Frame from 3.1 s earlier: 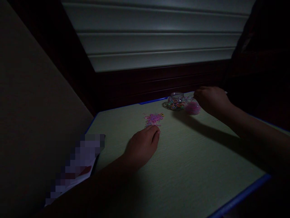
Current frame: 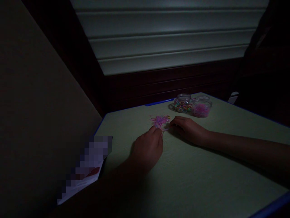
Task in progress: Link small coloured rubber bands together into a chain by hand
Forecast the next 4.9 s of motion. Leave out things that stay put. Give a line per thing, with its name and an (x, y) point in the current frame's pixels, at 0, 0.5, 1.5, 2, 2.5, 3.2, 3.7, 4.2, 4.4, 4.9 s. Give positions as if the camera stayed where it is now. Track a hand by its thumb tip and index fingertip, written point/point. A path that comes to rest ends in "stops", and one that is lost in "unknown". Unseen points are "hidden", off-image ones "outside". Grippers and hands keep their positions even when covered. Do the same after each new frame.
left hand: (161, 135)/(161, 138) (161, 135)/(162, 137) (165, 132)/(165, 136) (164, 133)/(165, 138) (163, 132)/(164, 136) (164, 132)/(165, 134) stops
right hand: (173, 127)/(170, 129) (173, 127)/(172, 129) (170, 130)/(172, 133) (170, 131)/(172, 133) (171, 128)/(172, 131) (170, 134)/(170, 133) stops

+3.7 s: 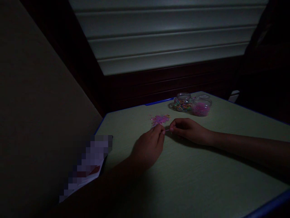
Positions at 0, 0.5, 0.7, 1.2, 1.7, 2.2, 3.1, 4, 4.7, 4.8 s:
right hand: (170, 131)/(171, 132) (170, 130)/(172, 132) (171, 130)/(172, 131) (170, 132)/(171, 131) (170, 132)/(170, 130) (170, 133)/(169, 133) (187, 118)/(187, 121) (205, 96)/(206, 98) (173, 130)/(170, 132) (172, 130)/(169, 133)

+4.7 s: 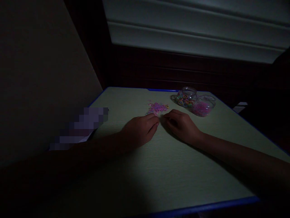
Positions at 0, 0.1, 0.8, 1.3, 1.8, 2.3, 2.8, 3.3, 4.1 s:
left hand: (157, 124)/(157, 126) (157, 124)/(157, 126) (156, 124)/(156, 127) (155, 123)/(156, 126) (155, 123)/(155, 126) (156, 122)/(158, 121) (157, 122)/(159, 121) (156, 122)/(156, 125) (155, 121)/(154, 124)
right hand: (165, 121)/(162, 122) (165, 120)/(162, 122) (166, 119)/(161, 119) (164, 120)/(162, 120) (167, 118)/(166, 116) (168, 117)/(168, 121) (165, 120)/(164, 122) (163, 121)/(162, 123) (164, 119)/(161, 120)

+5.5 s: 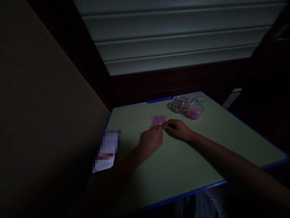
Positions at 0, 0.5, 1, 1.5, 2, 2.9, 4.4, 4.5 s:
small yellow rubber band: (163, 127) (163, 127) (164, 127) (164, 127) (163, 129) (188, 108) hidden hidden
right hand: (166, 128)/(165, 129) (166, 127)/(166, 128) (166, 127)/(167, 127) (166, 128)/(167, 128) (166, 128)/(166, 127) (191, 109)/(190, 110) (167, 121)/(166, 120) (166, 121)/(167, 121)

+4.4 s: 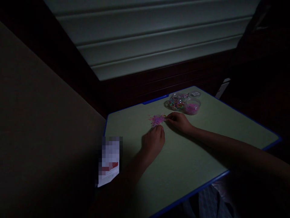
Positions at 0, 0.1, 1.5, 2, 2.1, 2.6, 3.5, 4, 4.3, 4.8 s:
left hand: (163, 130)/(163, 132) (163, 130)/(163, 132) (163, 131)/(163, 133) (163, 131)/(163, 133) (163, 131)/(163, 133) (159, 128)/(158, 125) (160, 128)/(161, 128) (161, 129)/(161, 130) (161, 129)/(161, 126) (160, 127)/(160, 124)

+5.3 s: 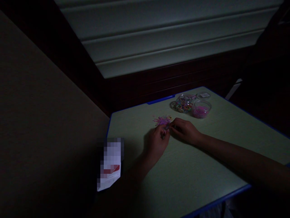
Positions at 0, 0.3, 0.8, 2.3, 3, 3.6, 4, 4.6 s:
right hand: (172, 129)/(169, 128) (171, 129)/(169, 129) (171, 131)/(168, 127) (171, 128)/(169, 127) (171, 130)/(169, 129) (170, 130)/(168, 129) (172, 129)/(170, 129) (199, 108)/(199, 108)

